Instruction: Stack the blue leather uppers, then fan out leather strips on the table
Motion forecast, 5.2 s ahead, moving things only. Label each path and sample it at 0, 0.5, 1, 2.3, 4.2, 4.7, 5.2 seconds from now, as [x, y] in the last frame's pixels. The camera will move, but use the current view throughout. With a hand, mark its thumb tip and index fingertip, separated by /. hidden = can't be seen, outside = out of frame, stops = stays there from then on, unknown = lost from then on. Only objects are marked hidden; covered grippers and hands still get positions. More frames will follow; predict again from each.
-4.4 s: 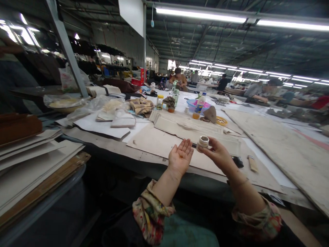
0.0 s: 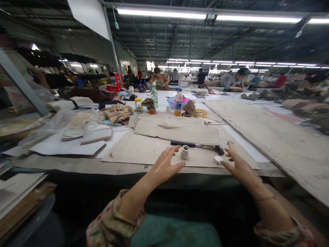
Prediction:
small white bottle: [185, 152] [184, 150] [185, 151] [181, 152] [164, 109] stops
white bottle cap: [218, 159] [197, 147] [188, 149] [187, 149] hidden [164, 108] [164, 108]
left hand: [183, 165]/[181, 148] [185, 158]/[182, 137] [185, 156]/[181, 136] [186, 156]/[181, 137] [165, 107]/[160, 102] [167, 104]/[165, 97] [168, 145]/[172, 137]
right hand: [222, 161]/[224, 149] [198, 150]/[196, 138] [185, 150]/[181, 142] [185, 149]/[185, 140] unknown

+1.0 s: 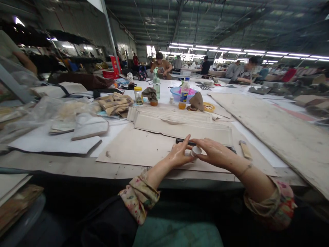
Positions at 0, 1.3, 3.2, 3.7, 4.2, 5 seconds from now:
small white bottle: [194, 153] [189, 153] [167, 100] stops
white bottle cap: [196, 150] [193, 148] hidden [167, 100] stops
left hand: [195, 159]/[190, 135] [196, 159]/[190, 136] [168, 99]/[163, 92] [172, 95]/[169, 87] [178, 150]/[182, 138] [137, 202]/[140, 186]

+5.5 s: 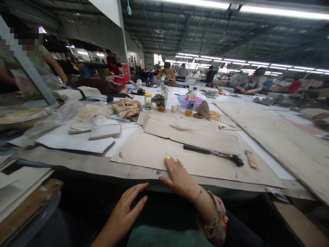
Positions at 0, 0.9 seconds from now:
left hand: [145, 197]/[148, 185] [163, 161]/[180, 137]
right hand: [160, 180]/[165, 161] [190, 192]/[195, 163]

